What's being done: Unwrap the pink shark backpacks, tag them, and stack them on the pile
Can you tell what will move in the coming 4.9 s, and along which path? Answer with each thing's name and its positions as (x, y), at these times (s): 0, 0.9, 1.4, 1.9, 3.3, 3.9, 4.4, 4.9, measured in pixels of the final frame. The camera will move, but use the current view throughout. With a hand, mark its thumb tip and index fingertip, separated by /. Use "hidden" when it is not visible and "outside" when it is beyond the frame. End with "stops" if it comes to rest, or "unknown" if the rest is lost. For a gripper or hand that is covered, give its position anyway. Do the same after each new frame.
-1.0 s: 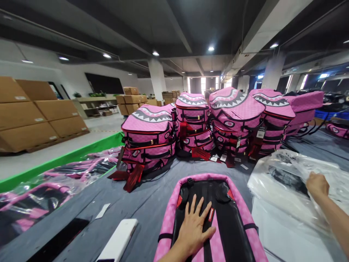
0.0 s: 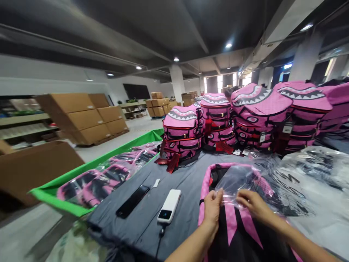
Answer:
pink shark backpack: (243, 215) (243, 215) (243, 215) (243, 215) (247, 211) (242, 193) (238, 181) (238, 181)
clear plastic bag: (267, 189) (276, 195) (277, 177) (247, 147) (243, 206) (239, 203) (236, 200) (236, 201)
left hand: (222, 187)/(219, 201) (217, 189)/(220, 189) (228, 155)/(227, 160) (207, 150)/(205, 149) (174, 240)/(178, 224) unknown

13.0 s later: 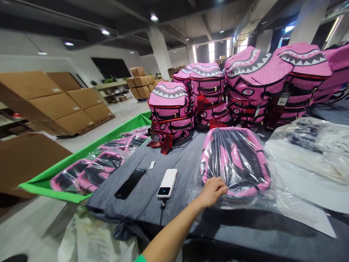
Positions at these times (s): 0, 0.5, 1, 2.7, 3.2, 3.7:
left hand: (226, 188)/(224, 195) (226, 188)/(224, 195) (227, 187)/(225, 194) (212, 184)/(210, 186) stops

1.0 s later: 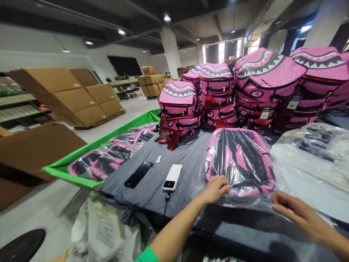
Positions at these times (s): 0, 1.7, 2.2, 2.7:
left hand: (230, 187)/(228, 193) (216, 182)/(214, 184) stops

